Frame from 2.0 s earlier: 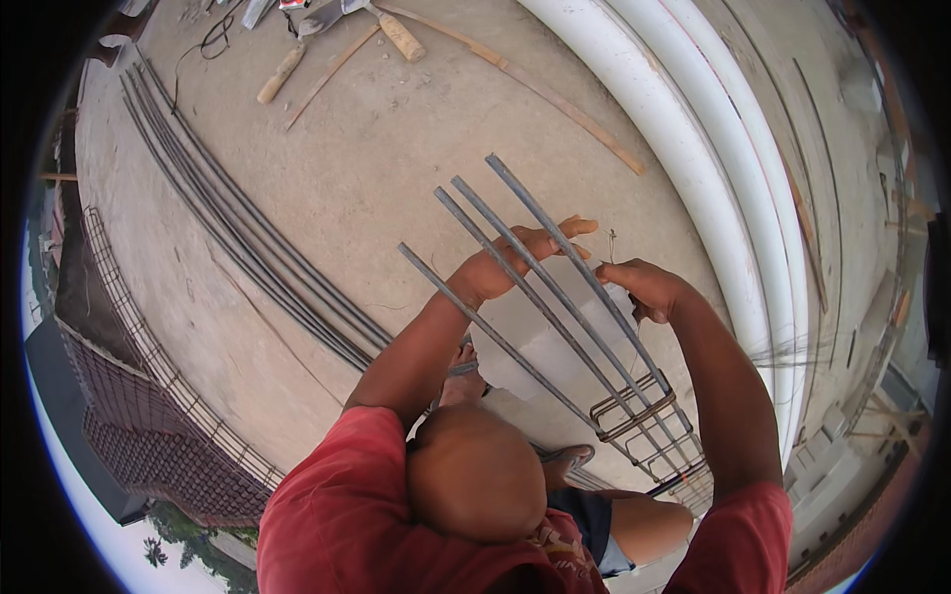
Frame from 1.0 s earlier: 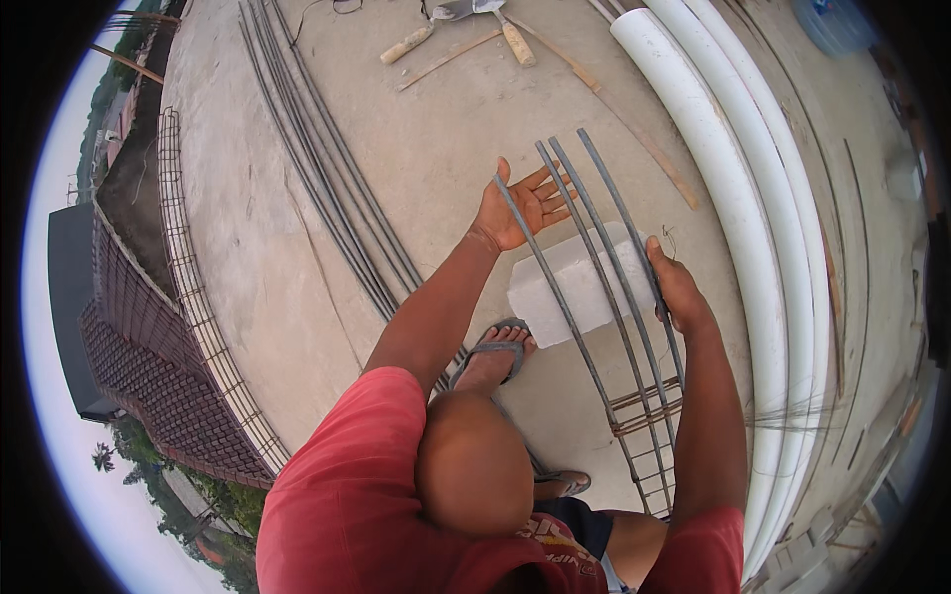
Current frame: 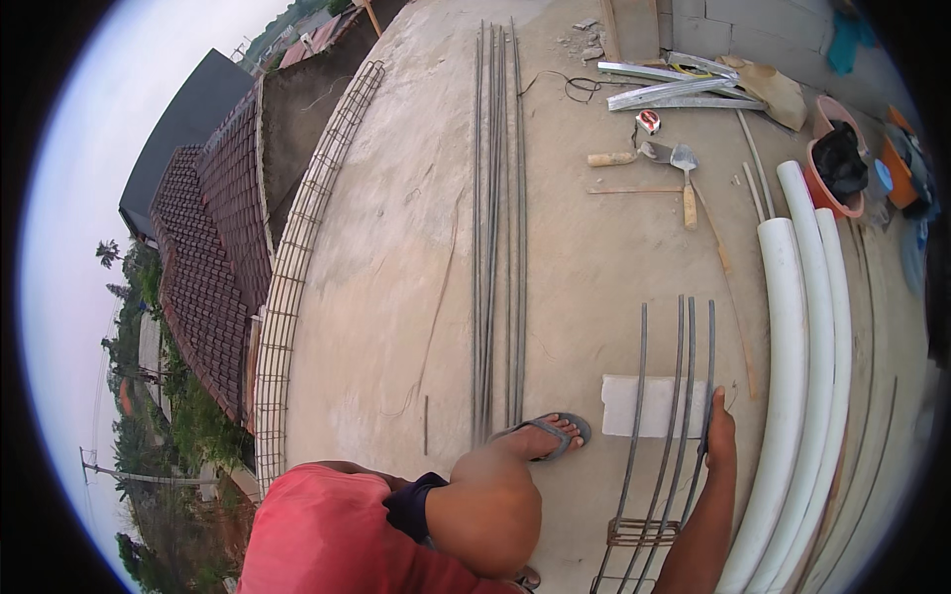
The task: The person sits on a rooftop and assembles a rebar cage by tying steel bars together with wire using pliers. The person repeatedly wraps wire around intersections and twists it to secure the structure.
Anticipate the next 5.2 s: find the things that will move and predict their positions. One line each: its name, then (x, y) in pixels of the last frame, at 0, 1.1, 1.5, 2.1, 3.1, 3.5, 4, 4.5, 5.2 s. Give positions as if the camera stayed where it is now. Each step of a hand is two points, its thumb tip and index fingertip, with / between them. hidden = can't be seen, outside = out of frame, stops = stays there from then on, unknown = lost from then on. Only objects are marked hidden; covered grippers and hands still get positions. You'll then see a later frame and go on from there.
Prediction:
rebar cage: (636, 572) outside stops
piece of thin tie wire: hidden (751, 461) (788, 505) outside outside outside outside outside (627, 534)
left hand: (493, 512)/(483, 513) (465, 481)/(453, 480) (467, 446)/(462, 442) outside outside outside outside (704, 570)/(699, 548) (710, 494)/(732, 476)
right hand: (720, 389)/(700, 411) (750, 467)/(744, 480) (773, 536)/(775, 525) outside outside outside outside outside (618, 532)/(613, 524)

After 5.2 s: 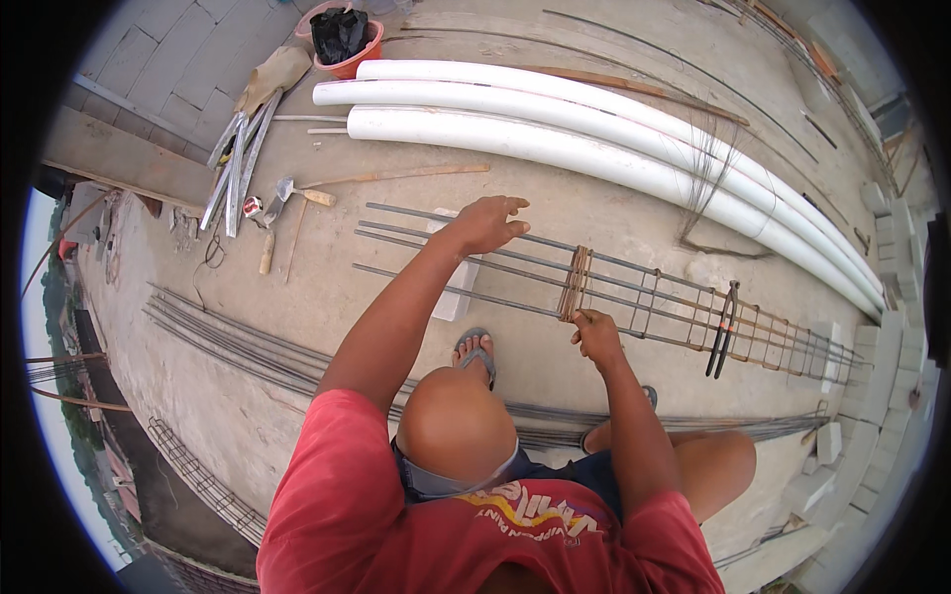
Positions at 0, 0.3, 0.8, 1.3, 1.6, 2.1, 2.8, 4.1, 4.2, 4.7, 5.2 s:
piece of thin tie wire: (582, 304) (571, 323) (571, 317) (584, 314) (574, 314) (589, 333) (559, 316) (599, 300) (593, 316) (557, 337) (561, 318)
bunch of rusty stirrups: (574, 284) (572, 295) (568, 299) (506, 288) (502, 278) (502, 265) stops
single rusty stirrup: hidden hidden (583, 284) (582, 285) (576, 287) (582, 287) (563, 288) stops
left hand: (526, 225)/(523, 201) (587, 273)/(584, 262) (578, 280)/(577, 261) (519, 269)/(521, 243) (518, 251)/(519, 219) (567, 262)/(560, 249) (583, 250)/(568, 253) (594, 274)/(579, 281) (605, 307)/(593, 311) (549, 326)/(540, 320) (555, 317)/(557, 299)
right hand: (576, 313)/(572, 318) (575, 321)/(563, 330) (574, 316)/(562, 316) (574, 323)/(569, 323) (568, 324)/(566, 322) (579, 336)/(577, 336) (557, 325)/(560, 309) (590, 318)/(582, 315) (587, 321)/(578, 321) (566, 370)/(559, 352) (562, 338)/(560, 324)

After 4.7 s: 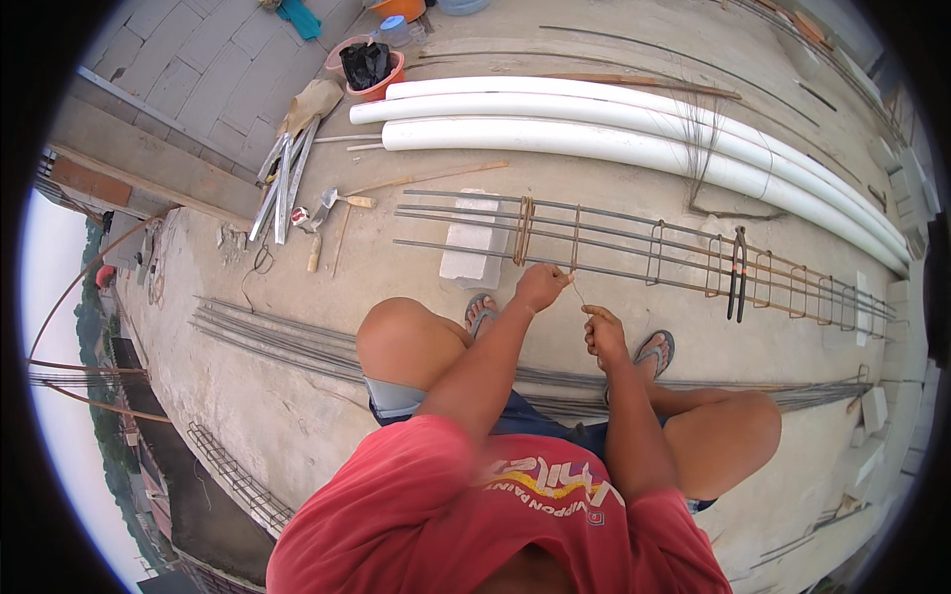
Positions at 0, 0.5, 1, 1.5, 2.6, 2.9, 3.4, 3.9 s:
piece of thin tie wire: (578, 293) (581, 279) (574, 278) stops
left hand: (569, 282)/(561, 280) (574, 275)/(574, 258) (575, 274)/(576, 264) (579, 260)/(573, 262) (562, 279)/(556, 272) (563, 269)/(561, 257) (566, 262)/(565, 265) (563, 270)/(564, 267)
right hand: (590, 323)/(582, 309) (585, 301)/(583, 289) (576, 279)/(573, 282) stops

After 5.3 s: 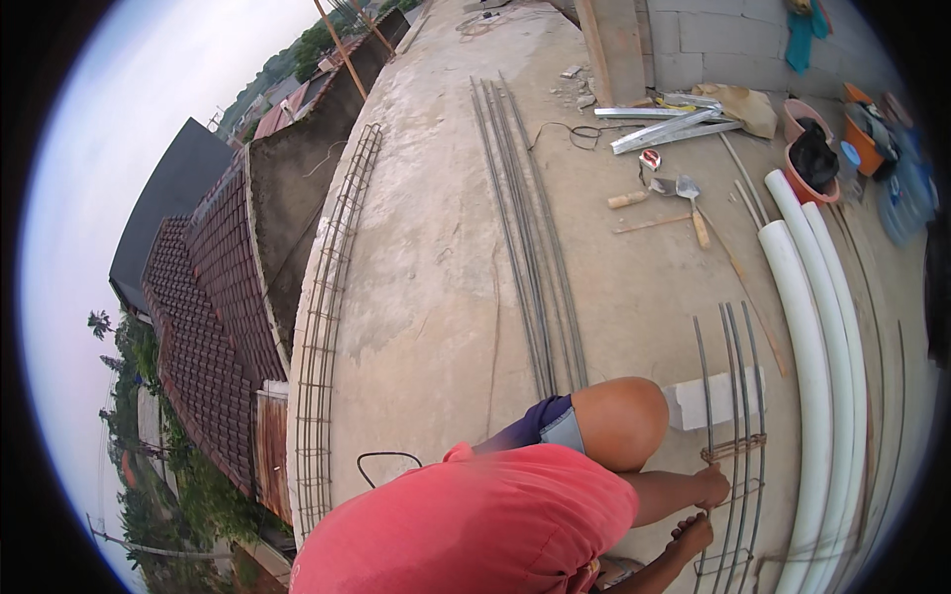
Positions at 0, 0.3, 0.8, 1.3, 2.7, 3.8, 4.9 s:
black pliers with orange bands: outside outside outside outside (686, 541) (662, 541) (659, 533)
piece of thin tie wire: (707, 508) (718, 509) (695, 510) (666, 525) (659, 535) (670, 536) (671, 529)
left hand: (700, 504)/(703, 504) (702, 503)/(703, 501) (700, 505)/(699, 497) (700, 499)/(699, 491) (692, 514)/(687, 516) (689, 535)/(683, 537) (693, 523)/(682, 527)
right hand: (702, 516)/(693, 518) (708, 510)/(702, 514) (686, 505)/(677, 507) outside (655, 569)/(673, 557) (636, 550)/(631, 557) (636, 539)/(630, 534)

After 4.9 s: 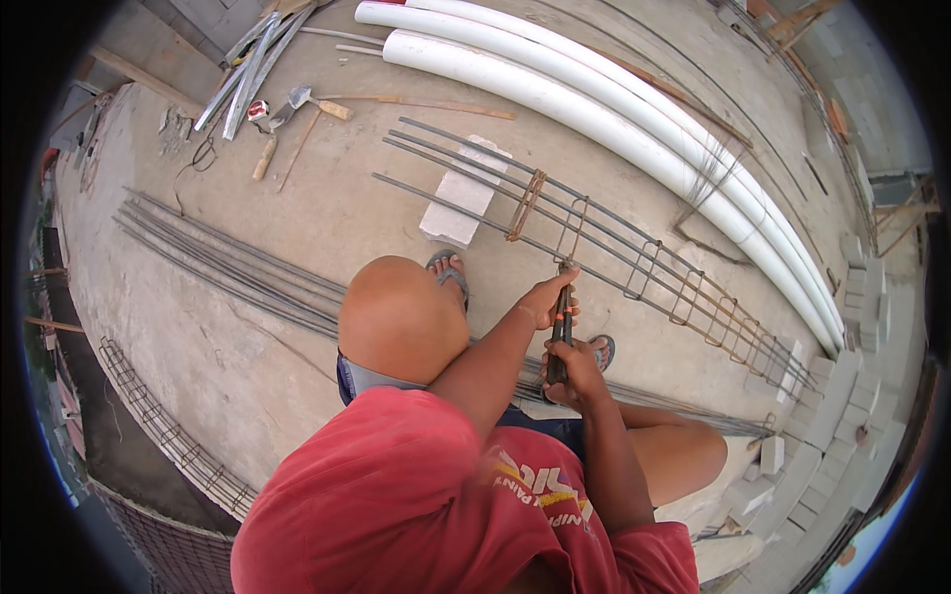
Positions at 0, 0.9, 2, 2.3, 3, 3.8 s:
rebar cage: (654, 278) (654, 278) (654, 278) (654, 278) (654, 278) (699, 306)
black pliers with orange bands: (562, 319) (562, 320) (559, 324) (617, 267) (692, 206) (675, 282)
piece of thin tie wire: (568, 304) hidden hidden hidden (665, 285) (733, 368)
left hand: (577, 281)/(575, 292) (578, 289)/(579, 295) (578, 296)/(577, 304) (653, 252)/(645, 254) (708, 124)/(712, 145) (696, 282)/(685, 271)
right hand: (552, 345)/(545, 346) (567, 341)/(543, 341) (550, 364)/(531, 358) (594, 328)/(585, 314) (671, 300)/(645, 312) (779, 335)/(775, 334)

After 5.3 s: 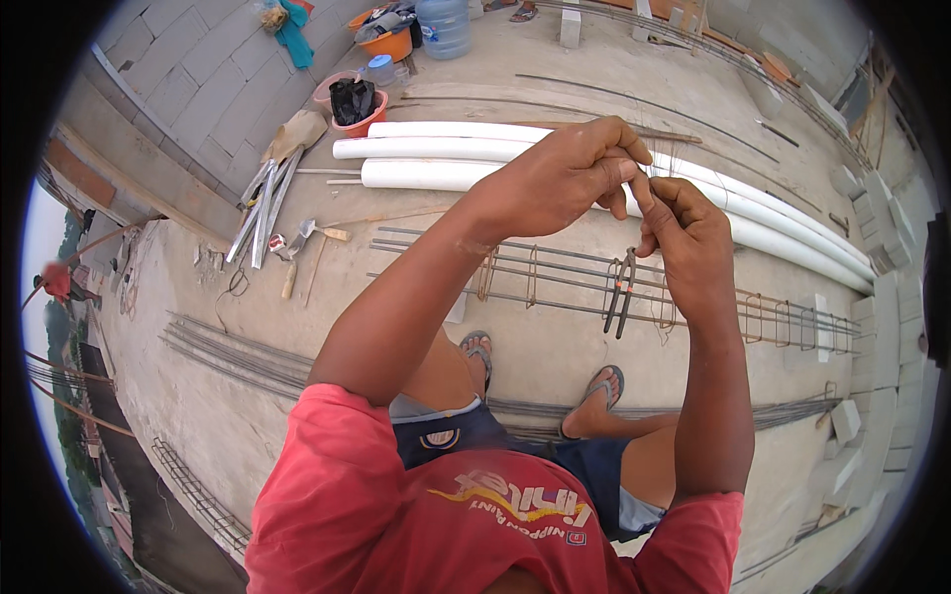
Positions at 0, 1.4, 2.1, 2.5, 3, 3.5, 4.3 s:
piece of thin tie wire: (646, 178) (548, 266) (548, 261) (544, 262) (543, 261) (543, 266) (553, 247)
left hand: (633, 168)/(642, 166) (551, 252)/(543, 258) (548, 240)/(546, 249) (541, 250)/(540, 255) (531, 262)/(536, 255) (538, 256)/(539, 246) (542, 248)/(539, 246)
right hand: (644, 202)/(641, 186) (550, 267)/(552, 269) (544, 272)/(547, 282) (546, 267)/(547, 278) (546, 266)/(547, 278) (545, 265)/(547, 277) (562, 231)/(565, 235)

